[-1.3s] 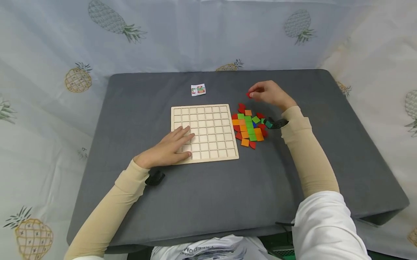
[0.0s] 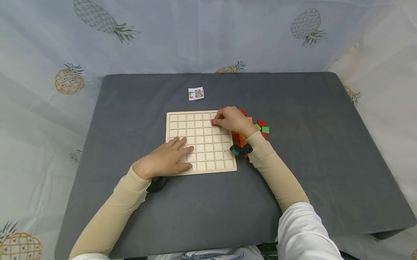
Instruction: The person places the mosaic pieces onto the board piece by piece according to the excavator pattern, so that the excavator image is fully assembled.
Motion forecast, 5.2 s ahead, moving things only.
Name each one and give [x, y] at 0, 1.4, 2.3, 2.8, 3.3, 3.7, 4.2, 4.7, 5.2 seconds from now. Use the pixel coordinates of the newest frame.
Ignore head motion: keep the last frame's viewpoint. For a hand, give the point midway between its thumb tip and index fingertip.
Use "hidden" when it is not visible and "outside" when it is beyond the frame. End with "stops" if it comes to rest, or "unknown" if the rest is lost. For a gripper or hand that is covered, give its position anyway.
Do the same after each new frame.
orange square tile: hidden [248, 120] [240, 107] [214, 109] [205, 117] [205, 122] stops
right hand: [214, 123] [250, 117] [242, 106] [215, 107] [206, 115] [204, 120] [204, 122] [206, 113] [230, 101]

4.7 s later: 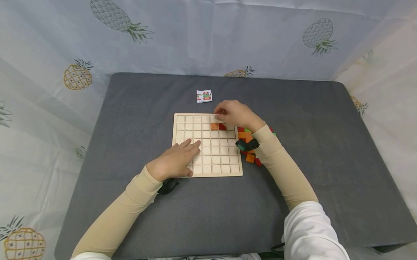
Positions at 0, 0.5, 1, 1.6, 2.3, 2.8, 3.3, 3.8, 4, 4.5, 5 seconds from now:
red quarter-circle tile: [250, 117] [250, 117] [249, 117] [245, 115] [214, 111] [206, 122] [206, 125] stops
right hand: [215, 116] [240, 106] [249, 111] [244, 114] [211, 113] [203, 124] [203, 128] [203, 128] [203, 129] [211, 119] [218, 122]

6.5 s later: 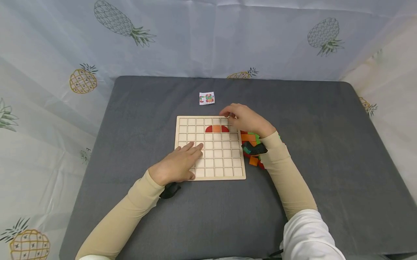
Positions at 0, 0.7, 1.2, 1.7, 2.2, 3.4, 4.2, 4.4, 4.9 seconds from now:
red quarter-circle tile: [252, 125] [252, 125] [252, 125] [252, 123] [251, 119] hidden [252, 112] stops
green square tile: hidden [251, 131] [251, 131] [251, 131] [249, 124] [234, 121] [226, 137] stops
right hand: [225, 116] [244, 115] [249, 120] [252, 123] [250, 121] [235, 120] [225, 135] [225, 135] [226, 132]

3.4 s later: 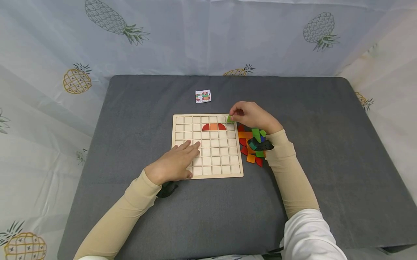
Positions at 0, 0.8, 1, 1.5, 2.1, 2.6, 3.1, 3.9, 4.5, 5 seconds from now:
green square tile: [230, 119] [223, 135] stops
green square tile: [255, 131] [255, 131] [255, 131] [255, 131] [255, 131] [256, 131] [251, 123] [232, 126] [225, 136] [223, 141]
right hand: [231, 118] [222, 133] [221, 133] [223, 130] [253, 120] [256, 128] [250, 122] [230, 128] [223, 139] [221, 145]

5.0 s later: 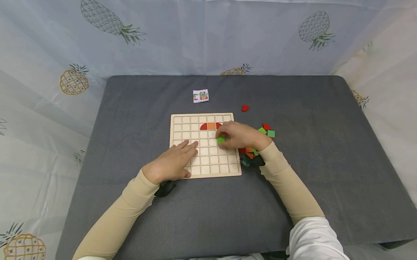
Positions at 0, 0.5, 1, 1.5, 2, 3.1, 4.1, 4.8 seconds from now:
green square tile: hidden hidden hidden [255, 137] [252, 122] [221, 128] [212, 141] [213, 142]
right hand: [219, 144] [221, 142] [226, 132] [255, 125] [254, 116] [220, 129] [210, 143] [210, 141]

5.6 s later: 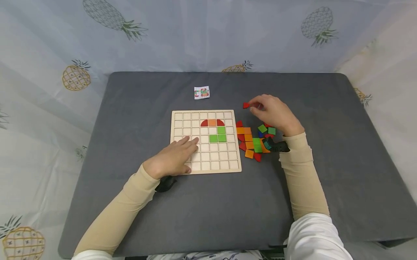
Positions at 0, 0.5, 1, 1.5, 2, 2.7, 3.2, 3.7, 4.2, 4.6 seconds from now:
green square tile: [263, 129] [262, 128] [255, 118] [252, 116] [237, 116] [210, 132] [205, 137] stops
right hand: [250, 108] [263, 122] [259, 114] [251, 115] [236, 117] [210, 135] [203, 138] [202, 140] [201, 141] [206, 134]

